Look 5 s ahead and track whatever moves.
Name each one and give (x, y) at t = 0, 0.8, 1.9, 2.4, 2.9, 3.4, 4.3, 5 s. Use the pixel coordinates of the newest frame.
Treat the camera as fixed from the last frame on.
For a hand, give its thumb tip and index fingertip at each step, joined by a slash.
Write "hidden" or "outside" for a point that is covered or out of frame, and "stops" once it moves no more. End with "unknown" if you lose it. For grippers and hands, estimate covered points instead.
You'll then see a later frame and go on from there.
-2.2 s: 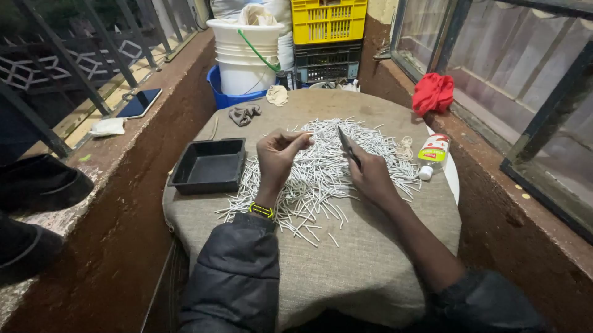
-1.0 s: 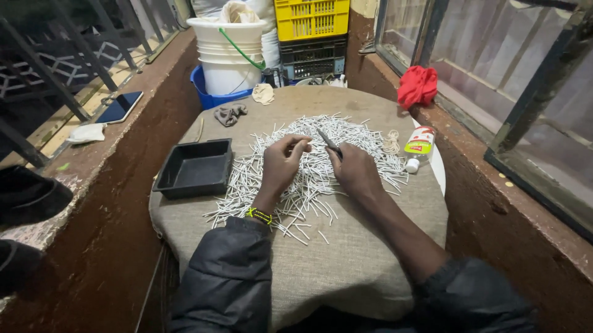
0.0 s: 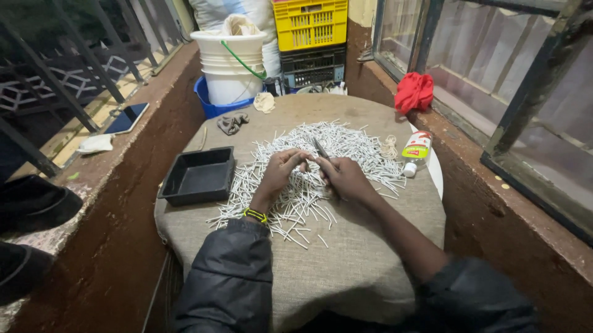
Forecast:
dark needle-nose pliers: (323, 154) (325, 160) (338, 157) (337, 161) (322, 164) (331, 157) stops
small bunch of white wires: hidden hidden hidden hidden hidden hidden (268, 137) (247, 127)
left hand: (305, 152)/(315, 157) (298, 148)/(308, 154) (246, 164)/(252, 147) (253, 157)/(255, 159) (286, 145)/(284, 143) (284, 154)/(286, 158) (269, 145)/(266, 147) (255, 126)/(257, 123)
right hand: (315, 161)/(320, 182) (322, 158)/(315, 172) (329, 150)/(322, 161) (326, 160)/(320, 162) (320, 172)/(314, 166) (326, 161)/(322, 156) stops

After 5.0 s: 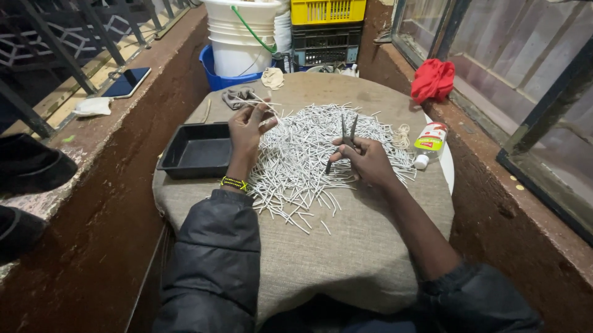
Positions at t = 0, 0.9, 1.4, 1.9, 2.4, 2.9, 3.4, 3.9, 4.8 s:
small bunch of white wires: (257, 103) (279, 127) (282, 133) hidden hidden hidden hidden hidden hidden
left hand: (265, 103)/(268, 100) (295, 131)/(290, 108) (299, 139)/(291, 114) (285, 117)/(276, 107) (299, 147)/(291, 136) (296, 149)/(290, 131) (272, 115)/(256, 103) (268, 115)/(256, 98) (288, 130)/(283, 132)

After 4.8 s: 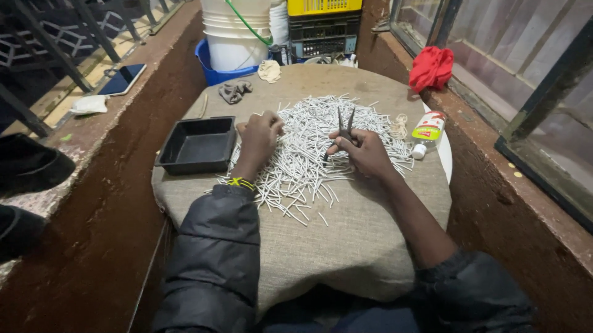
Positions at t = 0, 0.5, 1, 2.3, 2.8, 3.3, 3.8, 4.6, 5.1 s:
dark needle-nose pliers: (345, 134) (346, 135) (329, 134) (338, 130) (324, 121) (321, 121) (322, 120) (325, 129) (348, 102)
short white wire piece: hidden (272, 114) (314, 124) (323, 130) (311, 124) hidden hidden hidden hidden
left hand: (285, 121)/(281, 124) (272, 111)/(267, 103) (321, 127)/(317, 119) (320, 125)/(318, 141) (304, 118)/(307, 136) (300, 116)/(304, 137) (301, 118)/(304, 137) (294, 114)/(294, 134) (288, 113)/(288, 128)
right hand: (338, 141)/(331, 137) (337, 140)/(332, 135) (329, 158)/(320, 144) (326, 133)/(335, 154) (315, 130)/(328, 151) (311, 134)/(310, 146) (325, 133)/(322, 141) (317, 136)/(319, 157) (359, 121)/(351, 113)

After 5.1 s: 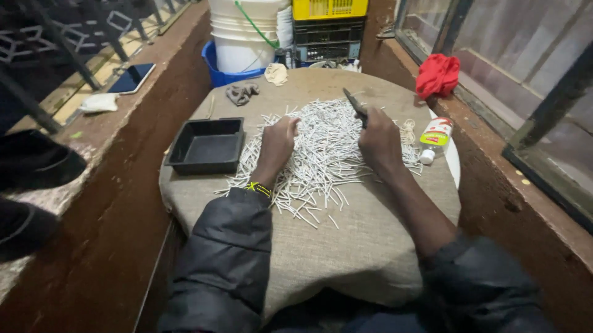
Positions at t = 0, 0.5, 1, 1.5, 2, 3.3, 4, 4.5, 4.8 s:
dark needle-nose pliers: (358, 107) (347, 127) (353, 123) (355, 123) (357, 122) (357, 122) (355, 123) (359, 117) (357, 119)
left hand: (297, 116)/(296, 132) (299, 127)/(304, 116) (281, 121)/(286, 102) (311, 154)/(308, 145) (283, 119)/(272, 111) (273, 119)/(282, 109) (315, 154)/(309, 151) (283, 130)/(281, 122) (304, 157)/(313, 147)
right hand: (369, 126)/(360, 118) (349, 132)/(348, 119) (361, 130)/(350, 120) (351, 127)/(357, 143) (352, 126)/(357, 142) (353, 125)/(355, 140) stops

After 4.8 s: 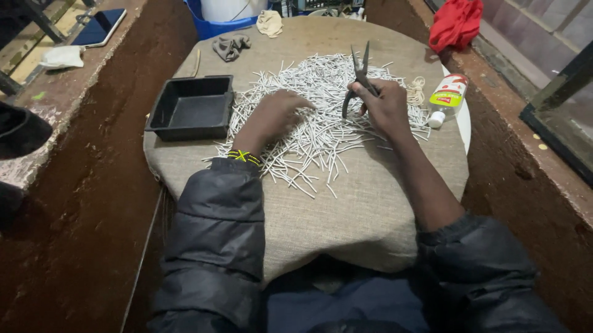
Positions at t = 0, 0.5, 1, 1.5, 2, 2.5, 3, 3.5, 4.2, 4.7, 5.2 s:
dark needle-nose pliers: (361, 77) (364, 79) (364, 79) (352, 89) (339, 93) (334, 94) (333, 94) (329, 91) (325, 90) (328, 93) (333, 86)
short white wire piece: hidden (262, 66) (264, 65) (273, 71) (320, 92) (315, 91) (318, 91) (314, 92) (310, 89) (316, 98) (313, 96)
left hand: (302, 121)/(311, 109) (274, 68)/(271, 62) (271, 67)/(267, 61) (283, 70)/(288, 64) (328, 93)/(332, 81) (321, 91)/(324, 85) (319, 88)/(325, 92) (314, 87)/(319, 93) (308, 85)/(314, 90) (311, 90)/(317, 96) (306, 87)/(314, 92)
right hand: (352, 82)/(355, 99) (355, 81)/(357, 99) (355, 81)/(354, 96) (345, 91)/(331, 93) (326, 106)/(317, 115) (322, 104)/(324, 118) (309, 111)/(320, 125) (311, 107)/(320, 122) (320, 109)/(316, 116) (338, 115)/(331, 109) (327, 97)/(319, 100)

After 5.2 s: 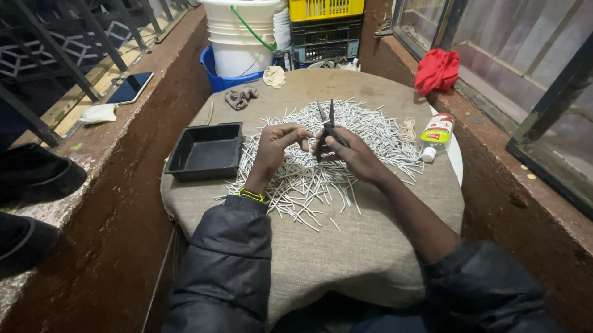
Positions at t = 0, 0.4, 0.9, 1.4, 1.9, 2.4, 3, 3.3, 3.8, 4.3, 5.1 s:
dark needle-nose pliers: (329, 128) (324, 133) (338, 119) (341, 128) (353, 113) (344, 119) (331, 128) (328, 127) (327, 132) (327, 137) (327, 130)
short white wire piece: hidden hidden hidden hidden hidden hidden (292, 120) (300, 123) (314, 128) stops
left hand: (305, 130)/(313, 133) (304, 127)/(309, 134) (290, 127)/(293, 136) (289, 168)/(290, 162) (294, 151)/(291, 144) (292, 138)/(290, 141) (296, 119)/(297, 123) (295, 117)/(298, 126) (312, 127)/(317, 130) stops
right hand: (324, 137)/(317, 139) (319, 138)/(316, 149) (341, 131)/(339, 123) (353, 139)/(345, 133) (350, 121)/(342, 125) (343, 123)/(330, 117) (330, 139)/(327, 149) (329, 137)/(328, 150) (321, 132)/(310, 143) (309, 153)/(318, 165) (316, 140)/(319, 157)

